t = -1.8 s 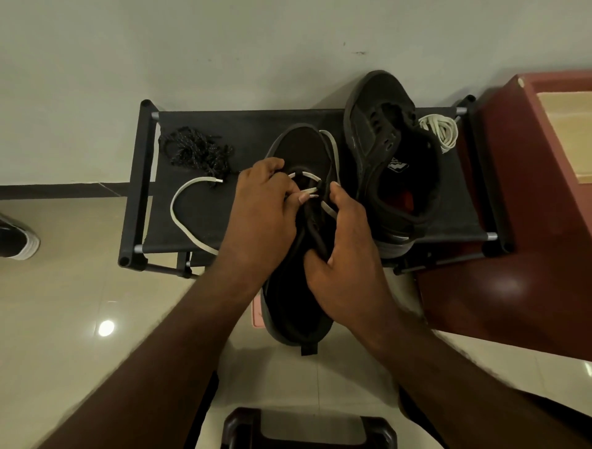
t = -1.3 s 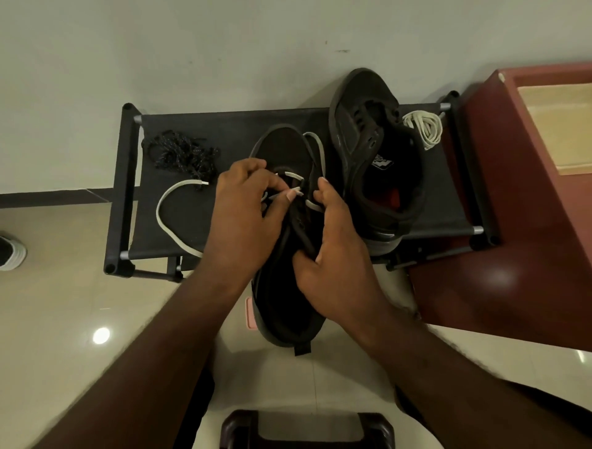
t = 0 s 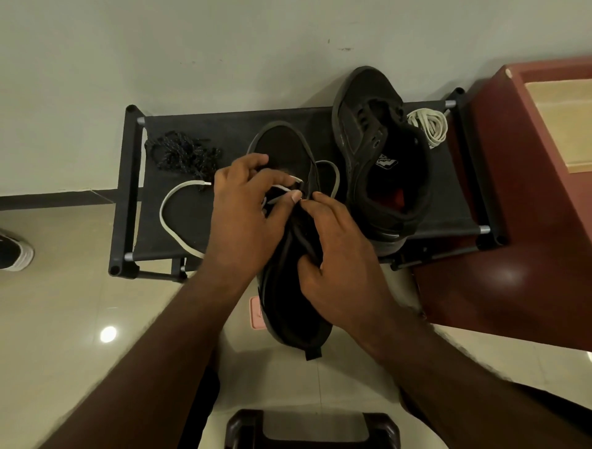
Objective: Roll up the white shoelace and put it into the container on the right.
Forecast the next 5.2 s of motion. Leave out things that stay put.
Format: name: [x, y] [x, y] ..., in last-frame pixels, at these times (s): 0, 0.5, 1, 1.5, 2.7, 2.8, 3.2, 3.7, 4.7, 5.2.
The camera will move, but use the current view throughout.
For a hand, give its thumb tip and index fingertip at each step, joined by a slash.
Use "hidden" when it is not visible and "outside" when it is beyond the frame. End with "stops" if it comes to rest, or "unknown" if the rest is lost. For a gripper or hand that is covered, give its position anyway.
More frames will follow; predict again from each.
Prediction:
loose white shoelace: [283, 188] [276, 180] [273, 180] [269, 175] [275, 169] [266, 165] [233, 190] [288, 194] [261, 178] [262, 178]
left hand: [292, 193]/[287, 181] [286, 183]/[277, 163] [259, 165]/[256, 159] [265, 187]/[264, 151] [307, 179]/[293, 161] [286, 164]/[283, 158] [181, 159]/[194, 166] [282, 196]/[278, 191] [248, 161]/[247, 154] [244, 160]/[250, 166]

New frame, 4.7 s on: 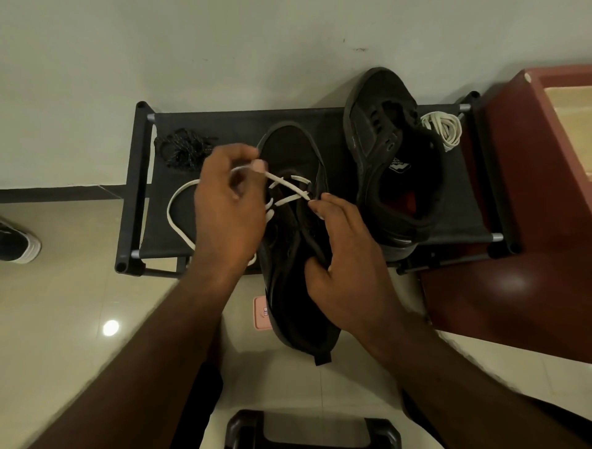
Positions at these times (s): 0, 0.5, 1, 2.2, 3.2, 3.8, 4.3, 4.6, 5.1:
loose white shoelace: [273, 179] [273, 179] [268, 169] [285, 183] [240, 220] [242, 228] [240, 221] [243, 231] [240, 228]
left hand: [261, 161]/[260, 154] [256, 160]/[262, 166] [264, 170]/[271, 157] [269, 167]/[269, 173] [293, 260]/[269, 207] [294, 276]/[272, 224] [295, 276]/[268, 252] [302, 290]/[279, 275] [309, 289]/[280, 289]
right hand: [309, 253]/[310, 202] [312, 250]/[309, 199] [312, 252]/[310, 200] [311, 258]/[309, 205] [310, 265]/[312, 209] [293, 216]/[294, 207] [312, 182]/[310, 184] [286, 216]/[279, 186] [304, 191]/[301, 187]

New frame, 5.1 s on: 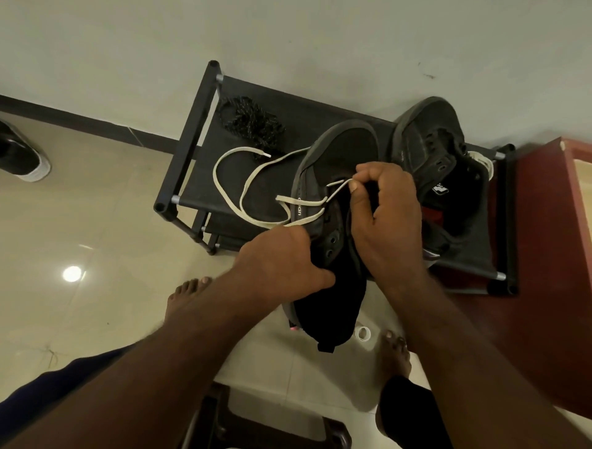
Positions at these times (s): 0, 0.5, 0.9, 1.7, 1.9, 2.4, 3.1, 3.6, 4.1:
loose white shoelace: [291, 201] [289, 204] [288, 204] [291, 210] [297, 209] [312, 207] [311, 199] stops
left hand: [333, 274]/[307, 267] [333, 275]/[308, 268] [335, 275]/[312, 268] [333, 278]/[311, 270] [333, 278]/[310, 271] [335, 276]/[314, 267] [334, 264]/[300, 216] [327, 264]/[290, 195] [334, 264]/[303, 193]
right hand: [357, 184]/[354, 180] [345, 190]/[341, 183] [343, 196]/[337, 173] [345, 186]/[343, 182] [362, 175]/[363, 162] [377, 165]/[376, 162] [371, 174]/[369, 169] [370, 172]/[364, 171] [352, 181]/[349, 179]

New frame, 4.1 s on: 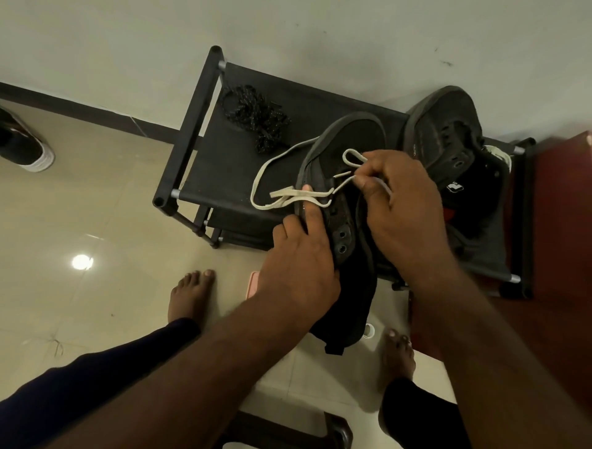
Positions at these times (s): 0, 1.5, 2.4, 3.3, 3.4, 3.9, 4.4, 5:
black sneaker with white lace: [343, 231] [346, 230] [349, 232] [341, 245] [342, 244] [336, 245] [344, 255] [342, 251]
loose white shoelace: [316, 194] [349, 175] [399, 186] [311, 203] [311, 201] [283, 213] [278, 168] [366, 188]
left hand: [340, 264]/[309, 188] [343, 248]/[316, 179] [333, 253]/[322, 173] [327, 266]/[303, 217] [336, 263]/[309, 221] [336, 272]/[312, 179] [363, 213]/[373, 188] [354, 174]/[355, 176]
right hand: [360, 176]/[357, 174] [443, 147]/[436, 141] [526, 120]/[533, 108] [361, 203]/[370, 220] [367, 212]/[401, 251] [347, 206]/[370, 172] [347, 227]/[368, 190] [345, 216]/[369, 183]

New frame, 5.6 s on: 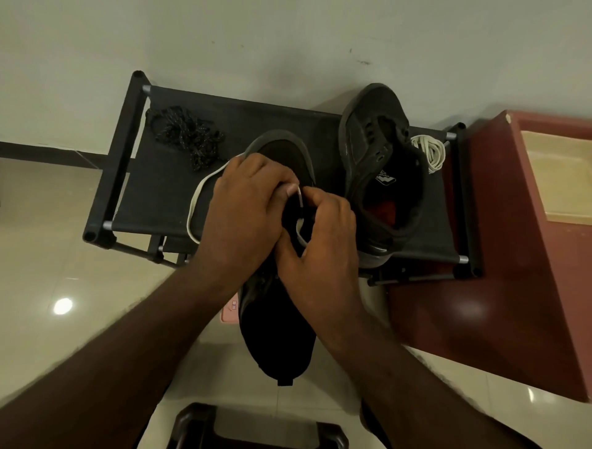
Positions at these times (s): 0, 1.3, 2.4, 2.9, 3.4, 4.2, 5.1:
loose white shoelace: [299, 194] [287, 162] [278, 181] [281, 178] [280, 162] [273, 168] [255, 150]
left hand: [287, 181]/[293, 181] [262, 157]/[266, 131] [274, 181]/[288, 151] [263, 159]/[270, 158] [292, 202]/[298, 193] [292, 203]/[296, 194] [250, 192]/[242, 189]
right hand: [274, 225]/[298, 195] [276, 228]/[308, 190] [274, 227]/[314, 179] [276, 228]/[316, 177] [276, 225]/[318, 177] [277, 219]/[314, 178] [278, 226]/[292, 184]

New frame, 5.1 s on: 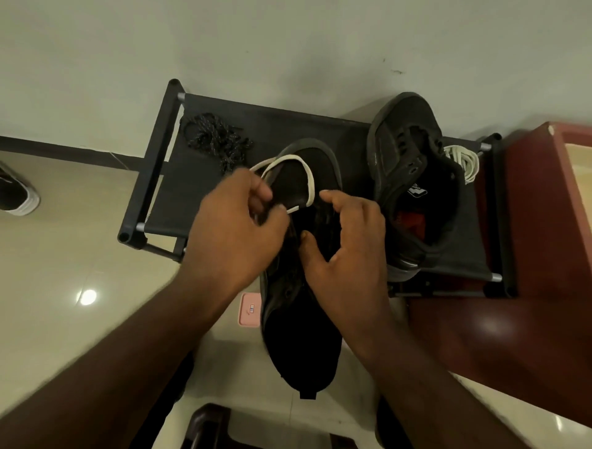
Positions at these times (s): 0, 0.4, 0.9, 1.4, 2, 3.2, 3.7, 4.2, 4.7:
loose white shoelace: [287, 160] [275, 166] [275, 163] [272, 168] [278, 172] [291, 174] [297, 171] [307, 181] [307, 179]
left hand: [280, 202]/[273, 199] [300, 232]/[266, 236] [299, 225]/[269, 200] [294, 231]/[268, 205] [297, 225]/[269, 195] [298, 230]/[269, 206] [301, 234]/[269, 209] [295, 234]/[268, 210] [302, 233]/[270, 209]
right hand: [306, 236]/[322, 195] [307, 224]/[296, 199] [326, 189]/[321, 186] [293, 215]/[284, 204] [295, 218]/[277, 186] [295, 225]/[286, 214] [304, 216]/[293, 210] [303, 224]/[287, 202] [337, 186]/[336, 162]

